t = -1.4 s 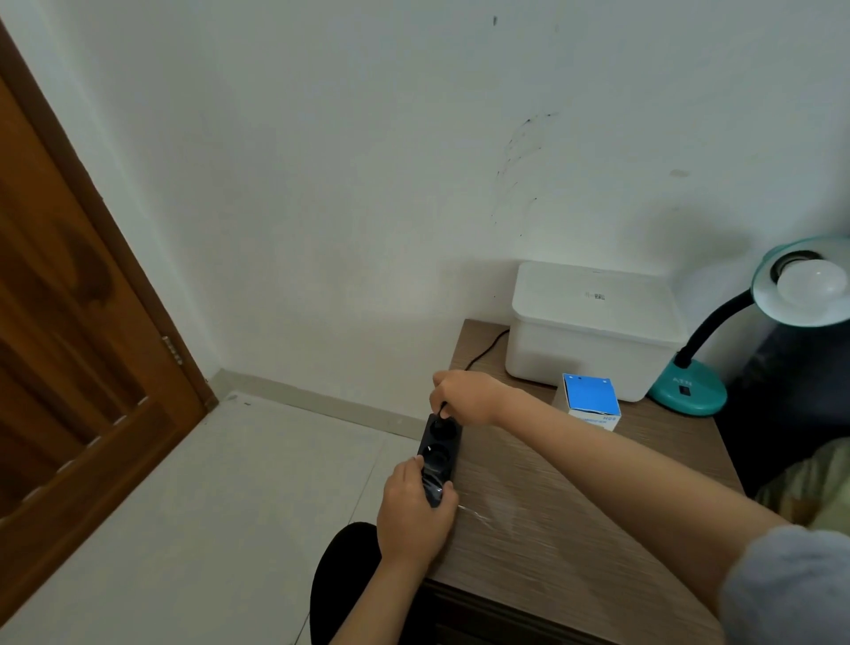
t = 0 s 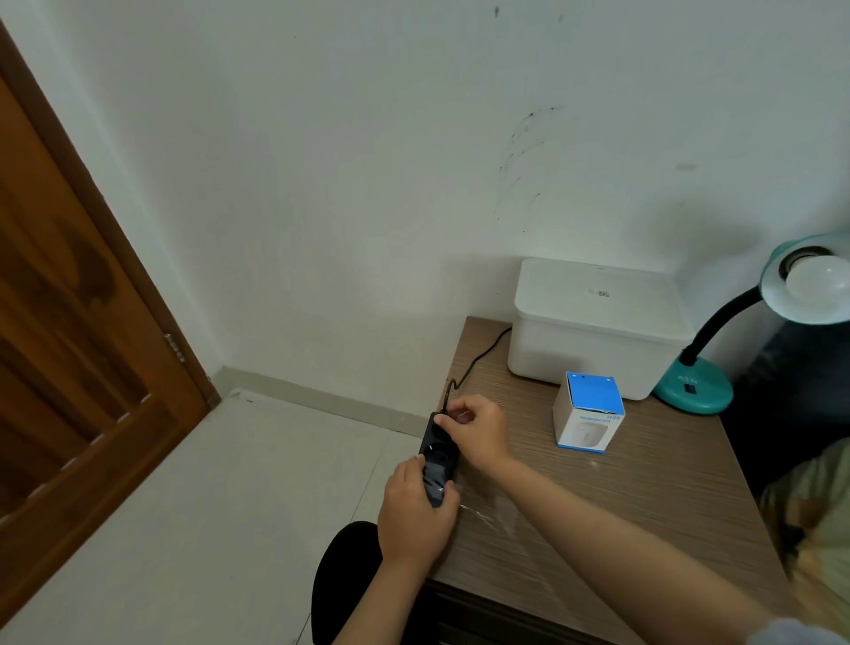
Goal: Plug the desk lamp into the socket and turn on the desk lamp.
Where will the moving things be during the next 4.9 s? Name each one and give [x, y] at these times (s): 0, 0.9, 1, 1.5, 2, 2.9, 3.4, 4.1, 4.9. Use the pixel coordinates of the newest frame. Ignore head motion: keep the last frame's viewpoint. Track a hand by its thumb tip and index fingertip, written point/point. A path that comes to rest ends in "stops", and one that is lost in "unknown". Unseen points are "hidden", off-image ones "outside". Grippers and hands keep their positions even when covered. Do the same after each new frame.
left hand: [451, 483]/[427, 458] [450, 482]/[426, 456] [451, 482]/[426, 456] [450, 483]/[425, 457] [476, 490]/[448, 456] [691, 481]/[672, 430] [688, 483]/[669, 435] [685, 488]/[661, 444] [688, 484]/[664, 437]
right hand: [435, 419]/[444, 412] [443, 426]/[447, 424] [443, 425]/[447, 421] [435, 431]/[441, 430] [513, 473]/[507, 462] [681, 402]/[698, 380] stops

